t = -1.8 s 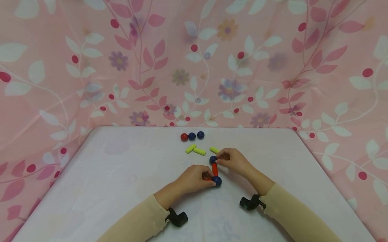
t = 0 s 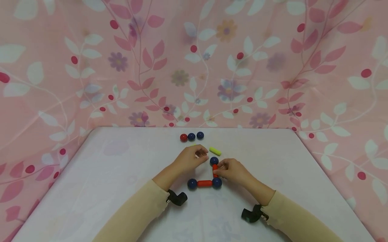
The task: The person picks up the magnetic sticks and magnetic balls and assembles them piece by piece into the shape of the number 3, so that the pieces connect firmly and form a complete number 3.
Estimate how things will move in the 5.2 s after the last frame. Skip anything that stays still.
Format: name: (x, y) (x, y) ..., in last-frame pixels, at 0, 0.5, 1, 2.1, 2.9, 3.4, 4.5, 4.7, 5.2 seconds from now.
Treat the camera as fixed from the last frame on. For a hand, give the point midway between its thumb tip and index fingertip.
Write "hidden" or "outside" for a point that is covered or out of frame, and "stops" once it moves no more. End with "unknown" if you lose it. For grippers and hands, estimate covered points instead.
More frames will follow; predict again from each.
yellow magnetic stick: (215, 151) (215, 151) (216, 151) (216, 151) (216, 143) (213, 143) (213, 151) stops
left hand: (206, 156) (210, 148) (212, 147) (216, 152) (215, 144) (212, 143) (212, 149) stops

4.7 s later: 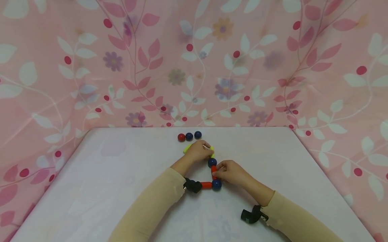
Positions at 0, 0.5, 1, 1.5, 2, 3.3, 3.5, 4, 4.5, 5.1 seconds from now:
left hand: (211, 151) (210, 150) (210, 150) (210, 150) (208, 149) (182, 133) stops
right hand: (213, 174) (213, 174) (213, 174) (213, 174) (213, 173) (213, 163) stops

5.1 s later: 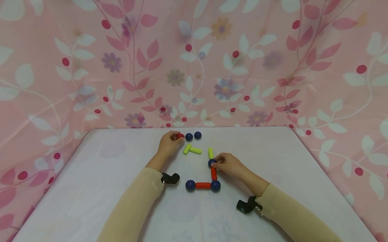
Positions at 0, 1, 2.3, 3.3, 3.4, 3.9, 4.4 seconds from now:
red magnetic ball: (180, 136) (201, 139) (208, 145) stops
left hand: (181, 136) (200, 139) (207, 144) (208, 146) (207, 146) (202, 146) (197, 149)

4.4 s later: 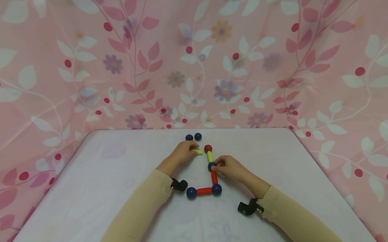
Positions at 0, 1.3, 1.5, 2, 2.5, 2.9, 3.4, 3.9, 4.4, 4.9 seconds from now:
left hand: (197, 150) (195, 151) (195, 150) (196, 149) (197, 149) (198, 150) (198, 150) (194, 146) (189, 139) (188, 136)
right hand: (212, 168) (212, 154) (211, 150) (207, 147) stops

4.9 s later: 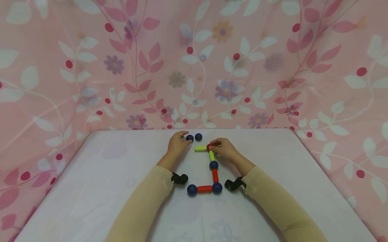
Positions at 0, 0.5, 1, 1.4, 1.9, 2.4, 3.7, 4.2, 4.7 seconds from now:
blue magnetic ball: (190, 138) (190, 139) (189, 139) (188, 141) (189, 146) (190, 148) stops
left hand: (188, 137) (189, 138) (189, 139) (188, 141) (189, 146) (190, 149) (191, 149) (190, 149) (181, 151)

